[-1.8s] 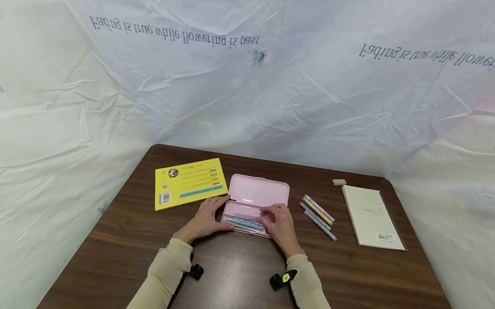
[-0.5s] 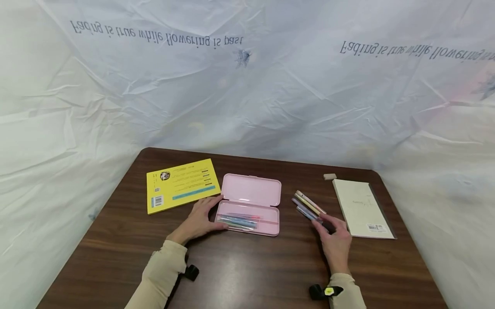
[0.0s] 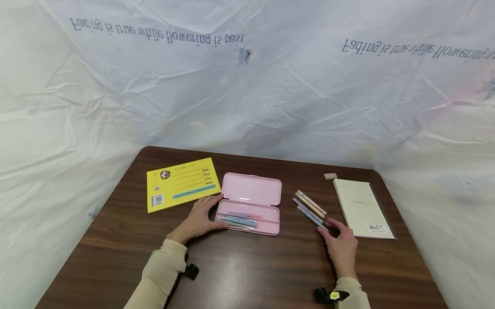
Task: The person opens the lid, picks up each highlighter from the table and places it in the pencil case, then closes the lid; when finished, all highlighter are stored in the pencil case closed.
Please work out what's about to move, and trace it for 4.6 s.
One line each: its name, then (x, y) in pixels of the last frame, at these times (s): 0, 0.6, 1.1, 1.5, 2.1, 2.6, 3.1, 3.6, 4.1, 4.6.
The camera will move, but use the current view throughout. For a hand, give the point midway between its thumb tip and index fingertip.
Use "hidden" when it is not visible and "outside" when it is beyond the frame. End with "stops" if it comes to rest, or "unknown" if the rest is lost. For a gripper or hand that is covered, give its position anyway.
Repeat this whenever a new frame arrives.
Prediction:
blue highlighter: (312, 219) (312, 218) (313, 218) (311, 214) (300, 213) (288, 212) (270, 209) (256, 207) (251, 208) (249, 209)
right hand: (326, 226) (327, 227) (327, 227) (327, 225) (312, 219) (297, 216) (278, 212) (263, 210) (258, 211) (258, 211)

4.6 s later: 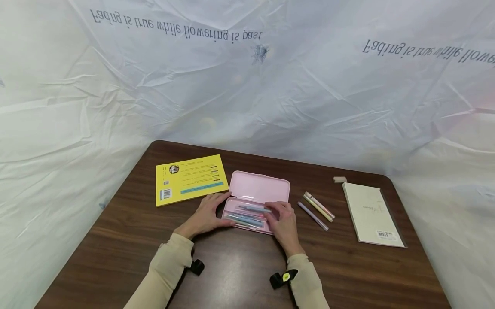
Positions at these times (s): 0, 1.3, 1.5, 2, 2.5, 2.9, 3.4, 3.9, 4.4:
purple highlighter: (313, 215) (313, 215) (313, 215) (312, 213) (312, 213) (311, 213) (309, 209) (292, 206) (266, 205)
right hand: (265, 211) (304, 204) (312, 205) (312, 210) (312, 212) (313, 212) (311, 209) (293, 204) (266, 204)

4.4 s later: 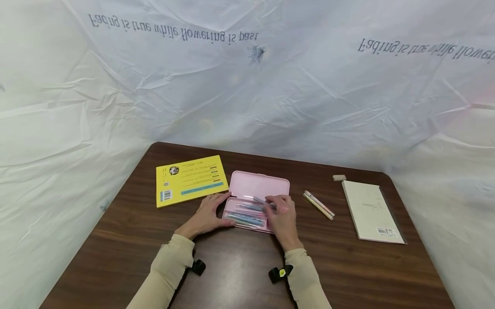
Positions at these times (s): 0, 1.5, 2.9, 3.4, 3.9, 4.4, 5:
purple highlighter: (265, 204) (252, 203) (256, 204) stops
right hand: (266, 204) (252, 209) (331, 214) stops

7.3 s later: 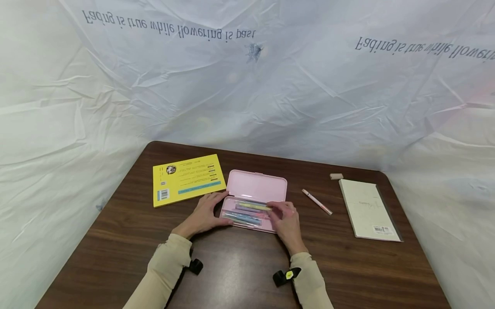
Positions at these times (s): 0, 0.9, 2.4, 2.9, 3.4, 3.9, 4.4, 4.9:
right hand: (269, 211) (269, 210) (330, 206) (330, 208) (329, 209) (329, 208) stops

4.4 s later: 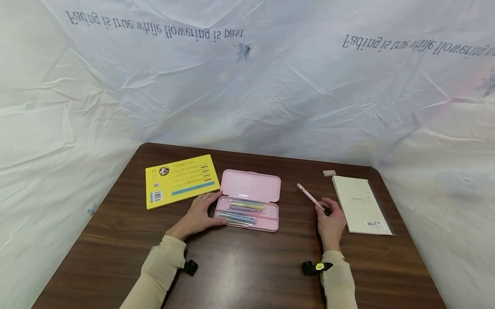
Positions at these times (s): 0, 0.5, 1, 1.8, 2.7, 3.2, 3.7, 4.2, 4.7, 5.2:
pale pink highlighter: (311, 197) (311, 196) (301, 194) (276, 194) (252, 197) (248, 202) (245, 205) stops
right hand: (323, 204) (324, 203) (313, 201) (287, 199) (263, 200) (256, 205) (255, 208) (255, 209) (264, 200) (280, 189)

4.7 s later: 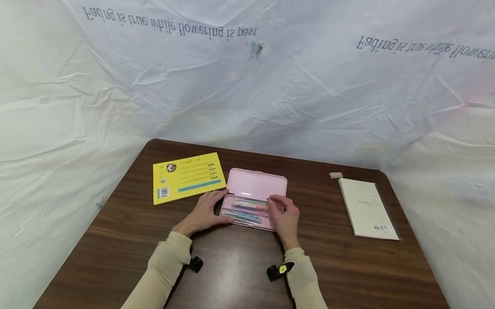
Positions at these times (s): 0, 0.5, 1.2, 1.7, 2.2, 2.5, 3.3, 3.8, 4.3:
pink pencil case: (255, 199) (255, 199) (255, 199) (254, 200) (254, 206) (254, 209) stops
right hand: (271, 200) (287, 190) (286, 185) (293, 188) (293, 201) (292, 207) (279, 212) stops

